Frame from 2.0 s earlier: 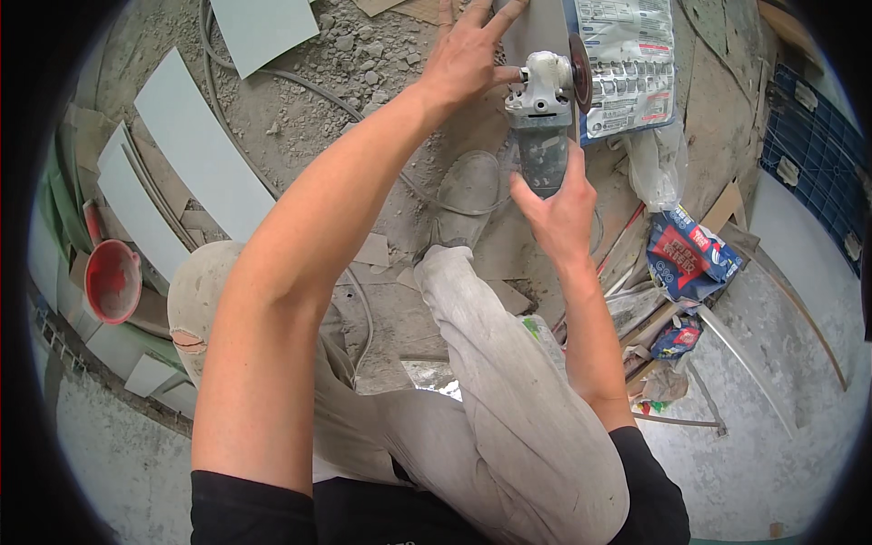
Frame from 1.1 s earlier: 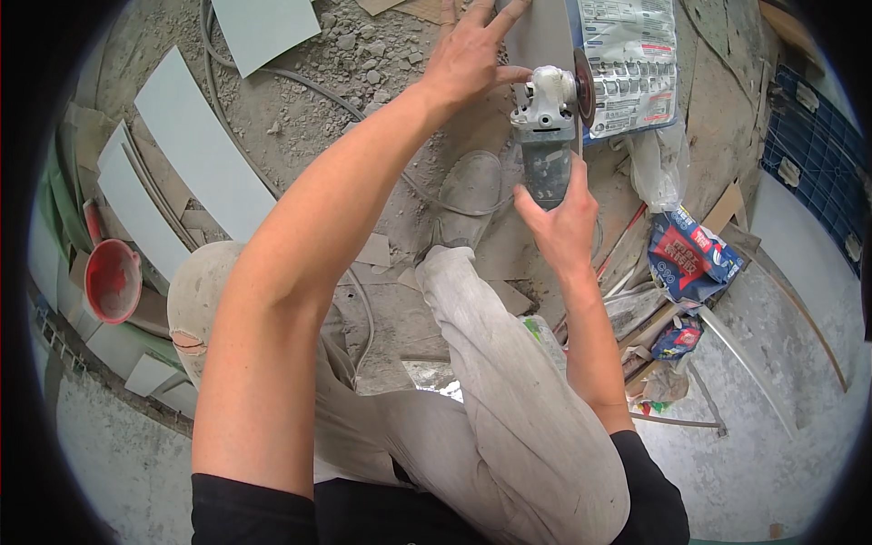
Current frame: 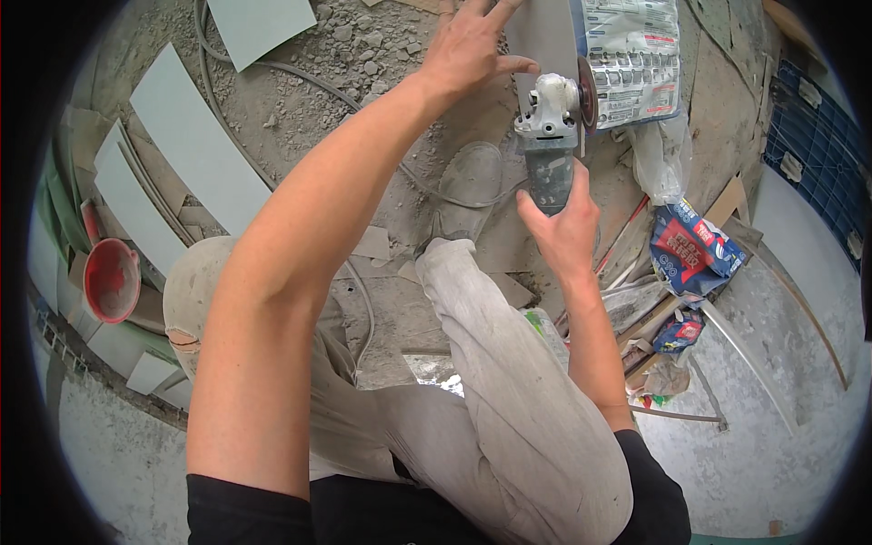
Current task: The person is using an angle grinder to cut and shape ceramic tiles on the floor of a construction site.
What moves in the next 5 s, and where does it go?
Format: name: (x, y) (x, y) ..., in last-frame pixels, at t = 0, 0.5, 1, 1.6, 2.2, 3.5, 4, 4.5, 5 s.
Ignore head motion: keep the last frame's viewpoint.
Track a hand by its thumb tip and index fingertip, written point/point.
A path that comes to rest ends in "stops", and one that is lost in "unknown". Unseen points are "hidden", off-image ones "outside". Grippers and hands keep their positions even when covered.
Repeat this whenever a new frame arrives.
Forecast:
angle grinder: (550, 142) (550, 150) (555, 158) (554, 165) (549, 168) (552, 176) stops
right hand: (524, 194)/(561, 159) (526, 199)/(561, 164) (529, 207)/(564, 173) (527, 212)/(562, 178) (524, 218)/(559, 183) stops

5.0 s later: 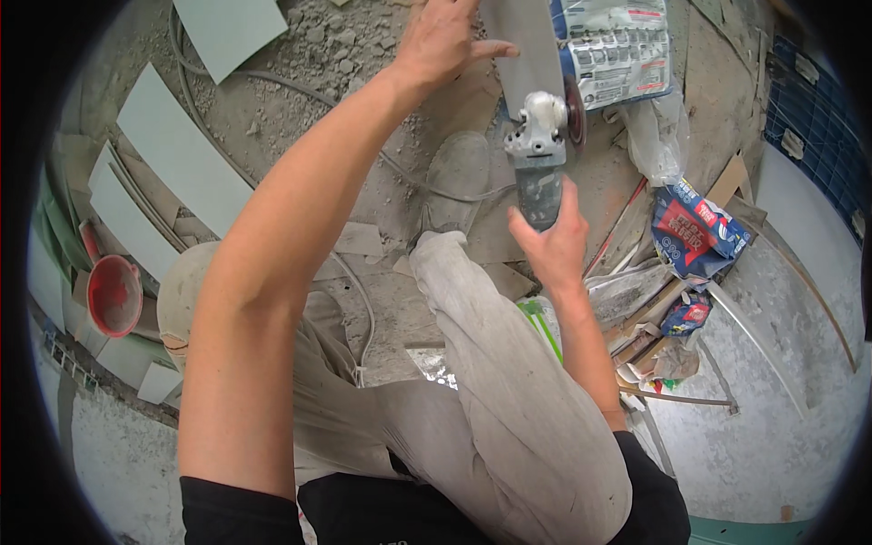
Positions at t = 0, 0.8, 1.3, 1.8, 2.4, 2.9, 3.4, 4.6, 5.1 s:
angle grinder: (540, 159) (612, 184) (606, 181) (572, 166) (592, 202) (597, 202) (598, 218) stops
long narrow ceramic tile: (526, 30) (548, 7) (548, 7) (548, 7) (548, 7) (548, 7) outside (103, 175) (105, 135)
left hand: (506, 55)/outside (532, 288)/(553, 256) (568, 227)/(558, 191) (554, 220)/(551, 180) (532, 174)/(526, 132) (523, 130)/(512, 92) (525, 86)/(504, 67) (201, 142)/(135, 148) (207, 91)/(139, 89)
right hand: (516, 211)/(552, 173) (575, 206)/(587, 193) (561, 213)/(585, 201) (533, 222)/(545, 192) (562, 196)/(573, 217) (576, 206)/(592, 224) (536, 94)/(559, 83) (428, 177)/(428, 165) (437, 160)/(439, 146)

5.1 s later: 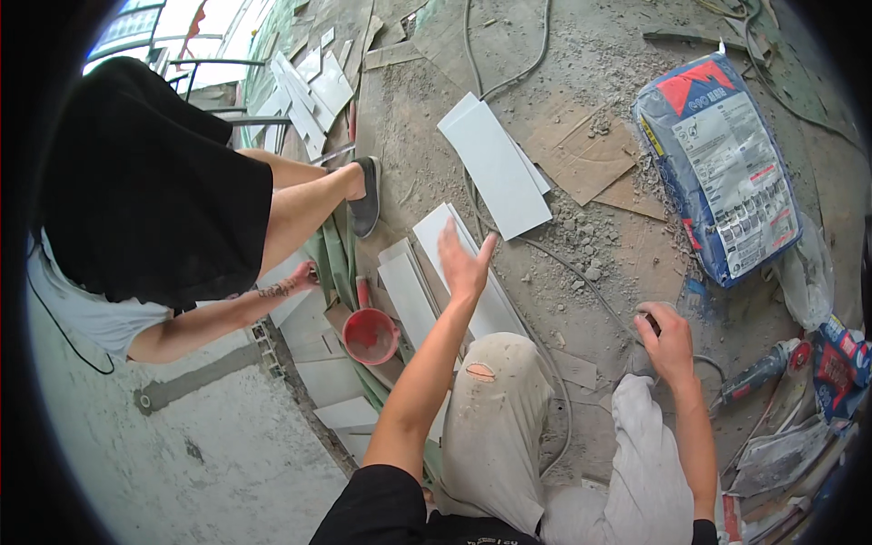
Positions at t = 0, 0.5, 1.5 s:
pair of white ceramic tiles: (495, 166) (496, 153) (611, 205)
left hand: (490, 239)/(437, 217) (526, 155)/(460, 151) (612, 248)/(589, 185)
right hand: (638, 320)/(641, 310) (627, 325)/(631, 314) (600, 298)/(619, 222)

